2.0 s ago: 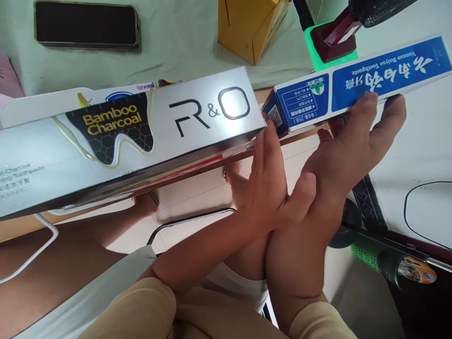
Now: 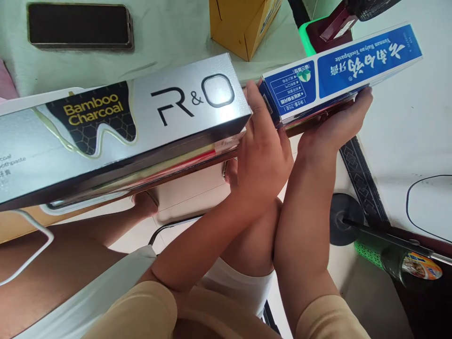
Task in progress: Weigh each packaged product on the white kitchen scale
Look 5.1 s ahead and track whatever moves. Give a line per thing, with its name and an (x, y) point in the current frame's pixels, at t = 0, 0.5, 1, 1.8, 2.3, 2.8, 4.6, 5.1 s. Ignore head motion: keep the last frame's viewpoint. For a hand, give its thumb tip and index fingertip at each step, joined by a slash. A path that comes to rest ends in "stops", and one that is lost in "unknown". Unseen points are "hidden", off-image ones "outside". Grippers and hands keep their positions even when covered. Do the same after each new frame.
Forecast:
left hand: (278, 125)/(251, 77) (303, 168)/(266, 114) (313, 189)/(273, 132) (317, 230)/(296, 168) (291, 249)/(282, 190) (285, 239)/(281, 188) (271, 255)/(281, 221) unknown

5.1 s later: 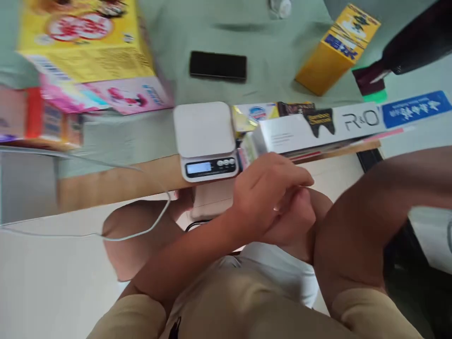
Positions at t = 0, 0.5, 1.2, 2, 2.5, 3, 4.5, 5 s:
yellow cream puff box: (85, 33) (85, 33) (85, 33) (78, 51) (151, 106) (173, 119) (187, 118) (187, 120)
left hand: (297, 191)/(318, 197) outside/(46, 126) (28, 98)/outside outside (65, 139)/(82, 125) (91, 128)/(118, 128) (137, 131)/(133, 123) (160, 127)/(149, 119)

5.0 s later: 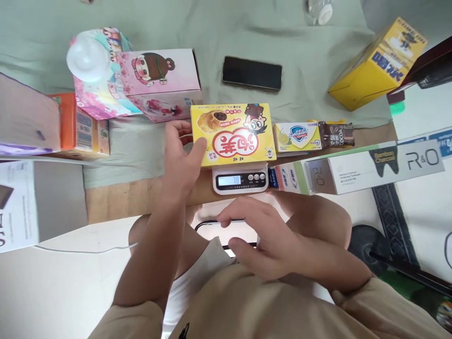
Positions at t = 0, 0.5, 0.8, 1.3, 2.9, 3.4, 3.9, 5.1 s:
yellow cream puff box: (233, 135) (230, 134) (217, 130) (320, 1) (314, 103) (315, 103) (311, 90) (309, 102)
yellow Safeguard soap box: (297, 136) (297, 136) (297, 136) (297, 136) (297, 136) (297, 136) (292, 140) (296, 150)
left hand: (202, 138)/(189, 129) (204, 135)/(185, 115) (190, 130)/(179, 111) (150, 110)/(154, 93) (153, 104)/(170, 90) (154, 105)/(167, 90) (152, 104)/(166, 90) (158, 112)/(168, 90)
right hand: (229, 241)/(219, 227) (276, 172)/(261, 126) (233, 172)/(202, 107) (294, 80)/outside (314, 108)/(306, 78) (316, 109)/(308, 79) (269, 133)/(275, 135) unknown

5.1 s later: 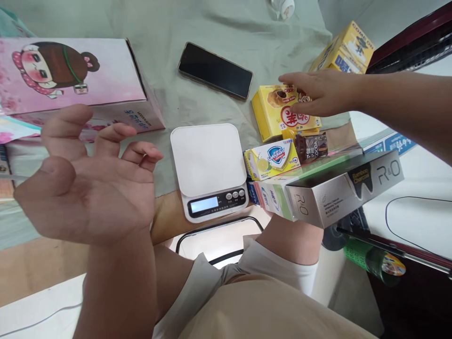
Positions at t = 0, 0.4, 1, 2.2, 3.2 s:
pink cartoon girl box: (74, 83) (74, 83) (74, 83) (203, 149) (189, 163)
left hand: (62, 161)/(84, 116) (63, 157)/(78, 114) outside (182, 203)/(131, 131) (100, 201)/(86, 102)

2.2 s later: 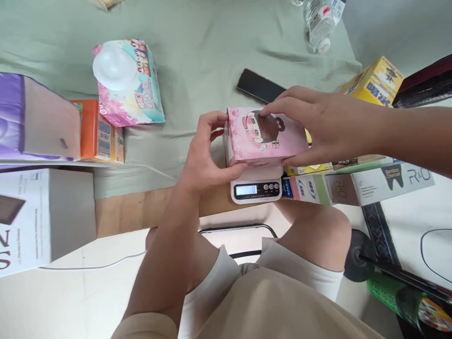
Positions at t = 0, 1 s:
left hand: (248, 172)/(228, 118) (218, 153)/(210, 99)
right hand: (278, 163)/(255, 116) (304, 142)/(270, 88)

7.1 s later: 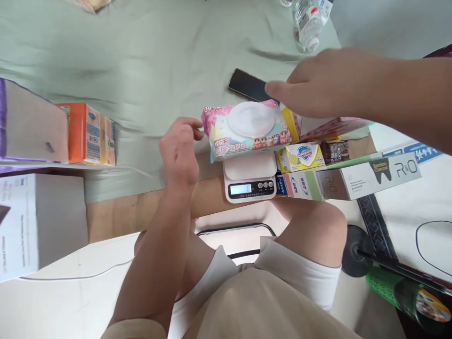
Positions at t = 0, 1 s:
left hand: (187, 120)/(204, 132) (178, 112)/(192, 126)

